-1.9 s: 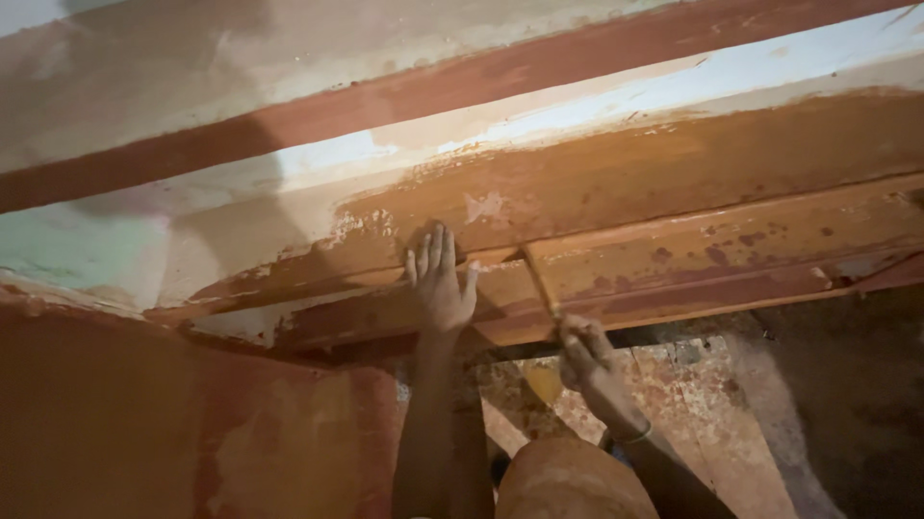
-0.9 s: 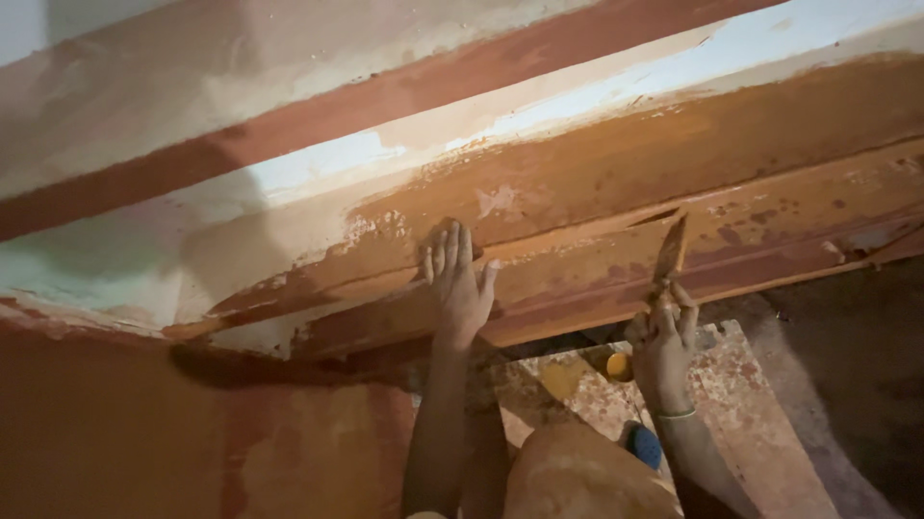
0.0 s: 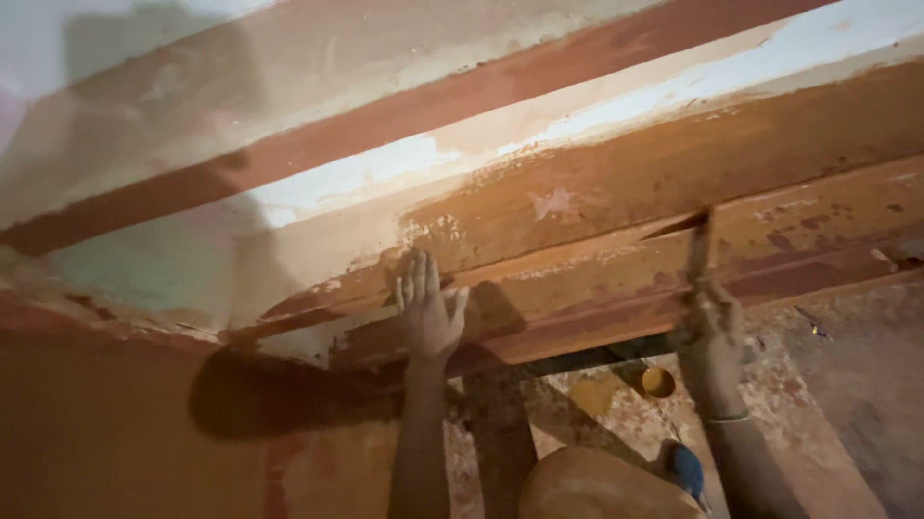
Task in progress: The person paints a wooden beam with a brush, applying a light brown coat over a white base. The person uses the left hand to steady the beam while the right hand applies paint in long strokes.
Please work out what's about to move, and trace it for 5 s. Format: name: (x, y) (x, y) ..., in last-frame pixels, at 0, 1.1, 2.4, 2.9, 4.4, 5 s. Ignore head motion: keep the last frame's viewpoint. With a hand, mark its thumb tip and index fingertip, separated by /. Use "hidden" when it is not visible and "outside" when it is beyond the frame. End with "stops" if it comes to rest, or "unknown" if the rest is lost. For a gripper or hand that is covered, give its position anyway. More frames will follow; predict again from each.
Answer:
flat paintbrush: (697, 267) (691, 271) (530, 310) (711, 278) (541, 284) (496, 313)
right hand: (702, 300)/(701, 283) (690, 311)/(695, 294) (540, 352)/(530, 344) (701, 314)/(718, 287) (554, 335)/(542, 323) (519, 358)/(509, 332)

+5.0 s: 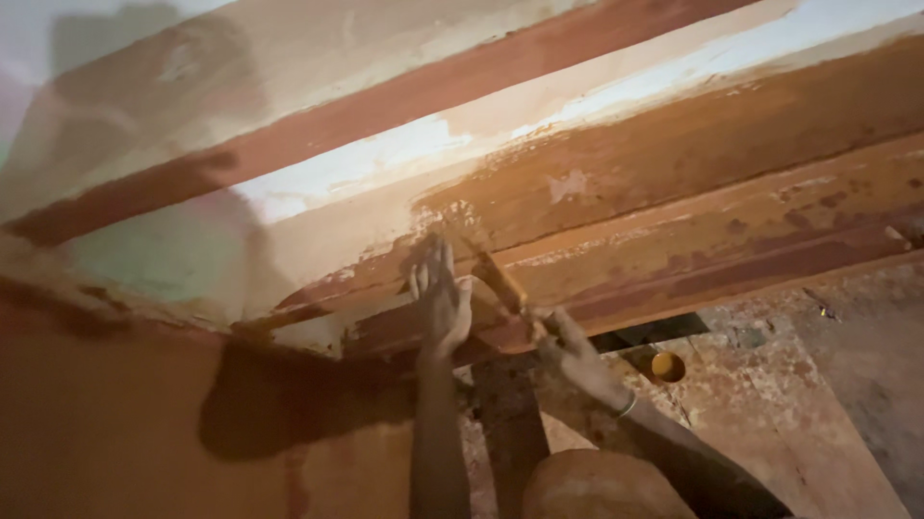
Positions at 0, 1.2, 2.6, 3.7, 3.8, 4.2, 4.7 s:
flat paintbrush: (513, 300) (603, 288) (814, 233) (918, 227) outside (617, 281) (741, 258)
left hand: (468, 276)/(444, 240) (457, 273)/(434, 246) (460, 271)/(432, 243) (461, 267)/(443, 246) (468, 270)/(443, 247) (473, 273)/(446, 246) (487, 274)/(451, 239)
right hand: (536, 344)/(526, 318) (634, 328)/(623, 307) (816, 293)/(823, 259) (902, 273)/(908, 276) (902, 276)/outside (618, 322)/(620, 313) (739, 308)/(748, 278)

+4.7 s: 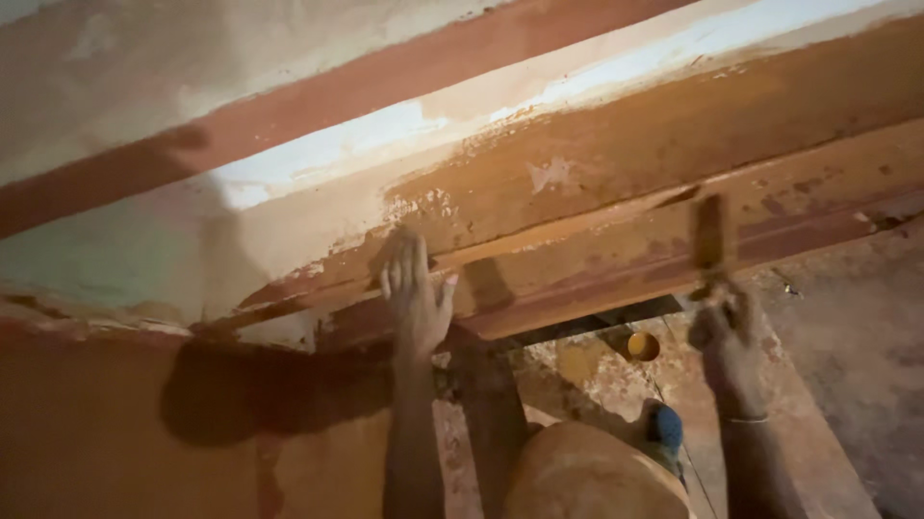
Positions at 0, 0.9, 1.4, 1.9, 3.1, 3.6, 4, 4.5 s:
flat paintbrush: (710, 254) (533, 288) (656, 263) (455, 321) (478, 306) (604, 266) (717, 249) (477, 310)
left hand: (455, 271)/(417, 235) (417, 261)/(395, 226) (423, 264)/(395, 228) (394, 257)/(394, 225) (399, 260)/(394, 225) (399, 261)/(394, 225) (408, 262)/(396, 229) (408, 256)/(396, 224)
right hand: (708, 304)/(717, 274) (557, 332)/(551, 309) (642, 315)/(649, 300) (479, 361)/(465, 340) (496, 358)/(485, 339) (641, 294)/(613, 281) (698, 305)/(721, 271) (503, 361)/(488, 328)

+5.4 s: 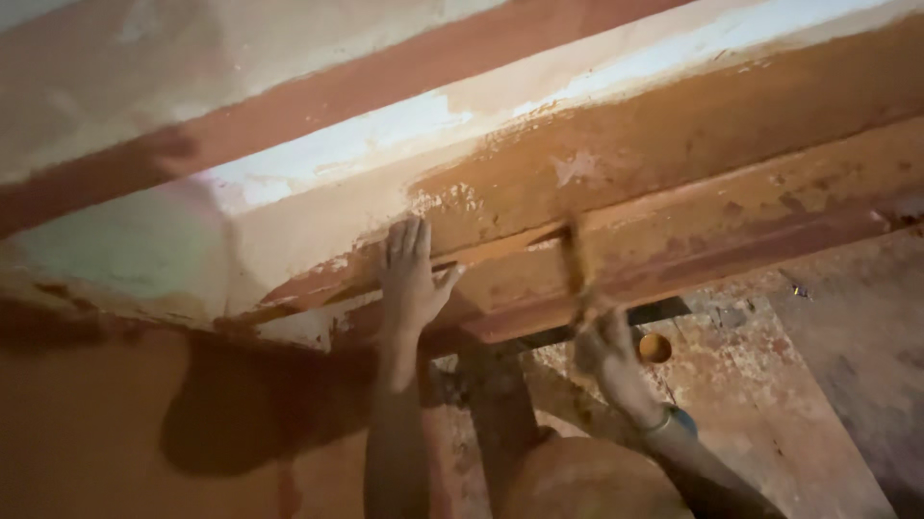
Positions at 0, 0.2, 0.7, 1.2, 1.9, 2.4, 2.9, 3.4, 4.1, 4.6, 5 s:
flat paintbrush: (577, 277) (534, 312) (768, 248) (753, 240) (536, 293) (809, 231) (614, 263) (899, 215) (720, 238) outside (719, 257)
left hand: (463, 263)/(422, 217) (483, 264)/(438, 213) (598, 379)/(573, 275) (526, 307)/(487, 238) (662, 360)/(659, 254) (555, 282)/(506, 231) (549, 272)/(498, 232) (548, 277)/(490, 233) (632, 259)/(579, 215) (611, 254)/(562, 216) (606, 248)/(560, 213)
right hand: (581, 327)/(580, 312) (572, 371)/(556, 333) (757, 319)/(767, 291) (730, 297)/(761, 265) (574, 342)/(572, 305) (791, 283)/(813, 256) (641, 310)/(624, 284) (870, 269)/(886, 251) (747, 292)/(743, 260) outside (752, 300)/(742, 274)

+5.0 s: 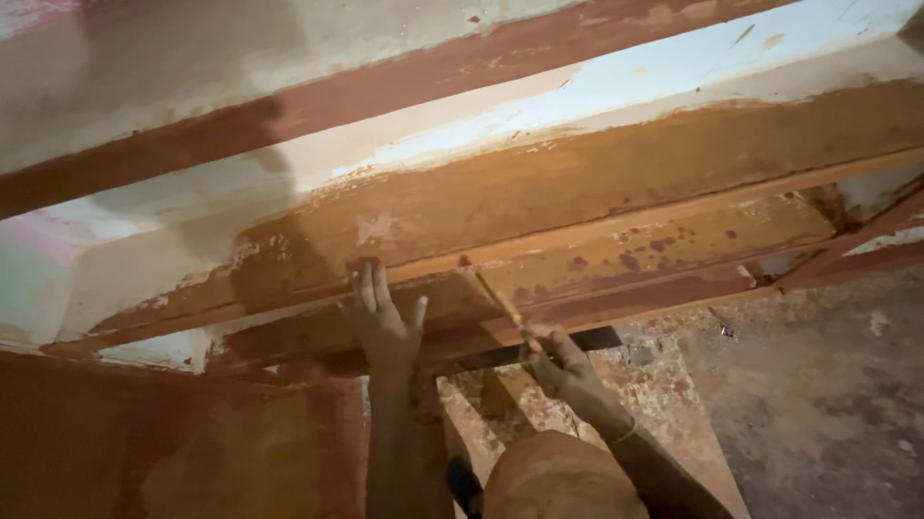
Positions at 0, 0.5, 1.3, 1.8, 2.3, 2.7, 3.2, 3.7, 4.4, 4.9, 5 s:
flat paintbrush: (511, 313) (718, 262) (540, 299) (741, 263) (548, 295) (665, 259) (652, 260) (676, 261) (542, 294) (704, 272) (711, 267)
right hand: (536, 355)/(526, 330) (713, 312)/(727, 285) (561, 348)/(552, 325) (733, 311)/(747, 288) (570, 345)/(563, 317) (675, 315)/(678, 285) (641, 297)/(634, 294) (675, 300)/(677, 309) (559, 345)/(552, 319) (701, 314)/(709, 290) (702, 309)/(716, 286)

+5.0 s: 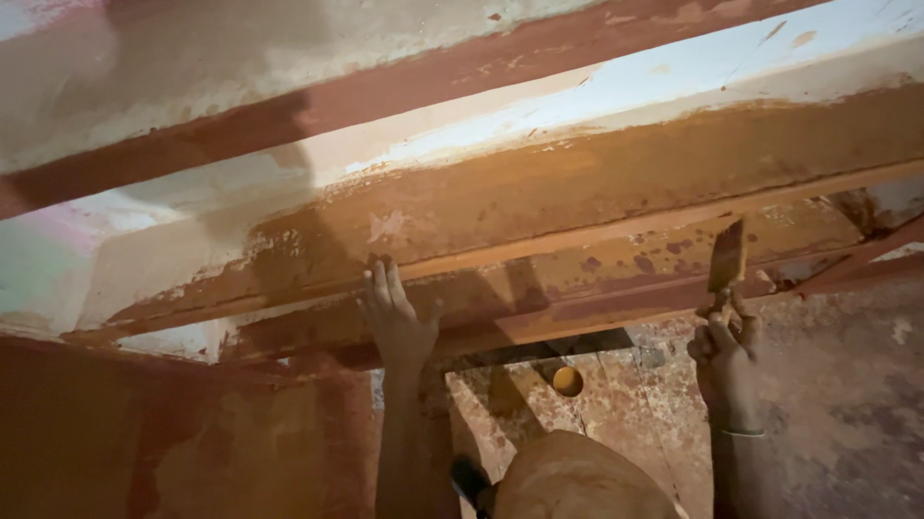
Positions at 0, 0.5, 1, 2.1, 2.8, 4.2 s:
flat paintbrush: (725, 274) (544, 299) (723, 274) (726, 267) (551, 285) (658, 278)
right hand: (714, 316)/(729, 293) (567, 351)/(559, 323) (706, 320)/(721, 298) (712, 312)/(730, 288) (576, 334)/(567, 308) (654, 320)/(657, 303)

